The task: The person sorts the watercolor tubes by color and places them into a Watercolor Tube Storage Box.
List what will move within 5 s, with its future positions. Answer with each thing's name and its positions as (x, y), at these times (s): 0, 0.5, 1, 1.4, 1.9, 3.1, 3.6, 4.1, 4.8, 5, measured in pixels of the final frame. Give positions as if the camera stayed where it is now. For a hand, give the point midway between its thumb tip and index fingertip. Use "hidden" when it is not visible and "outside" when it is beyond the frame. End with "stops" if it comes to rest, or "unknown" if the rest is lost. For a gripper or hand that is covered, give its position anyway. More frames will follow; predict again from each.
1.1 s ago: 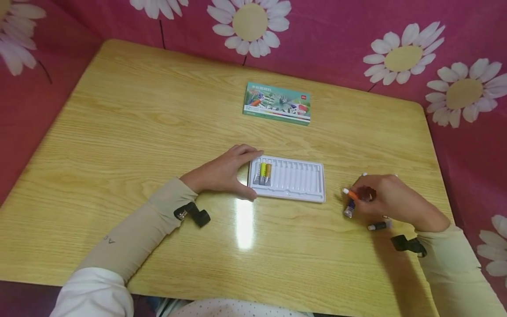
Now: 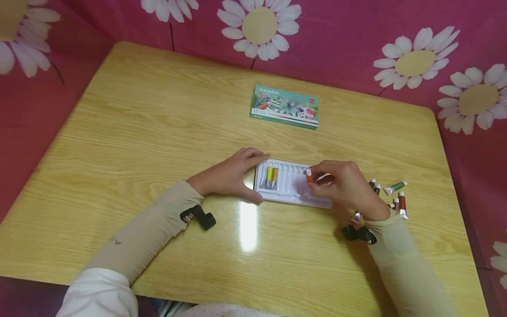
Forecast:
orange paint tube: (311, 179) (292, 174) (294, 167) (288, 170) (285, 172) (285, 172) (284, 173) (282, 173) (280, 175) (279, 175)
right hand: (309, 180) (291, 175) (291, 167) (286, 167) (283, 169) stops

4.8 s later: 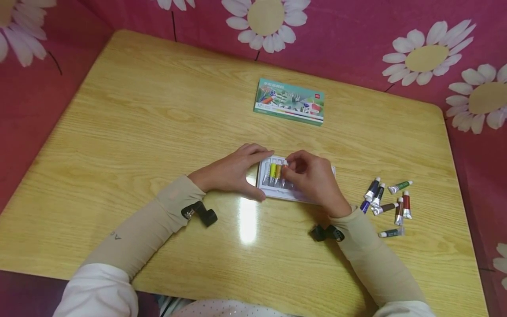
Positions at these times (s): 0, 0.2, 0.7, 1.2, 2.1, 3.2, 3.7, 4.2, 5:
right hand: (287, 167) (286, 167) (287, 167) (287, 172) (297, 169) (365, 159) (401, 168) (406, 191) (401, 193)

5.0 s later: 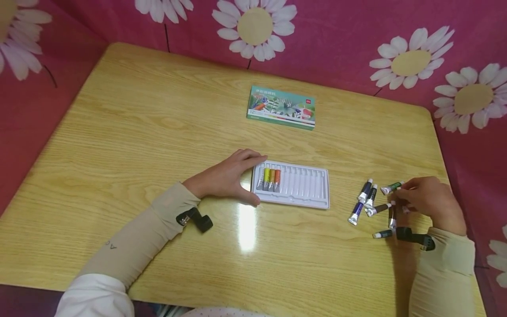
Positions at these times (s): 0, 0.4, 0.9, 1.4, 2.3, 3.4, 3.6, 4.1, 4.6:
red paint tube: (400, 202) (398, 194) (370, 174) (340, 169) (320, 165) (304, 171) stops
right hand: (394, 193) (392, 185) (358, 174) (333, 167) (313, 163) (301, 167) stops

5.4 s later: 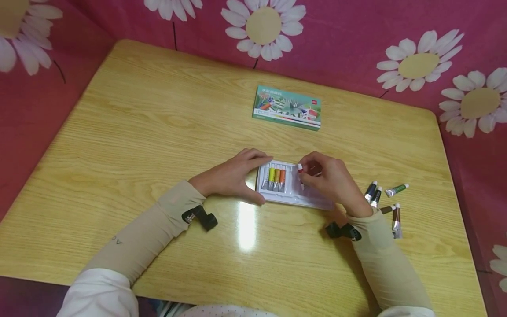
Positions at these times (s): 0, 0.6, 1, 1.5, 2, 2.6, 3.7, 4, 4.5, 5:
red paint tube: (302, 175) (291, 176) stops
right hand: (301, 172) (294, 171) (290, 172) (290, 173) (288, 174) (288, 175) (298, 169) (301, 171) (312, 170) (326, 166)

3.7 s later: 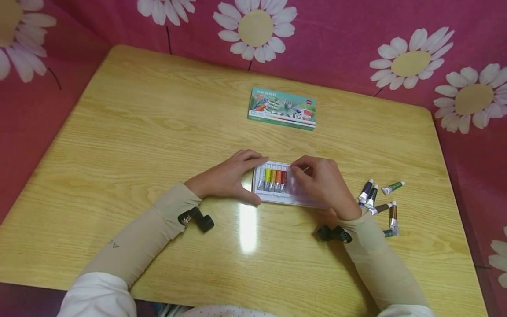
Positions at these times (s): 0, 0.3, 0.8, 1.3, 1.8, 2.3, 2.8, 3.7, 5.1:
right hand: (293, 169) (297, 171) (307, 170) (322, 166) (334, 163) (353, 170) (374, 170) (388, 183) (380, 192)

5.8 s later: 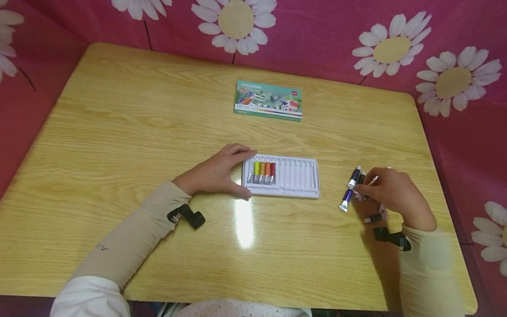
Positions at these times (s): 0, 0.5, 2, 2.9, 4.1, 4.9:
blue paint tube: (347, 197) (346, 197) (320, 165) (286, 164) (278, 171) (278, 171)
right hand: (357, 188) (342, 193) (318, 162) (287, 161) (280, 166) (278, 167)

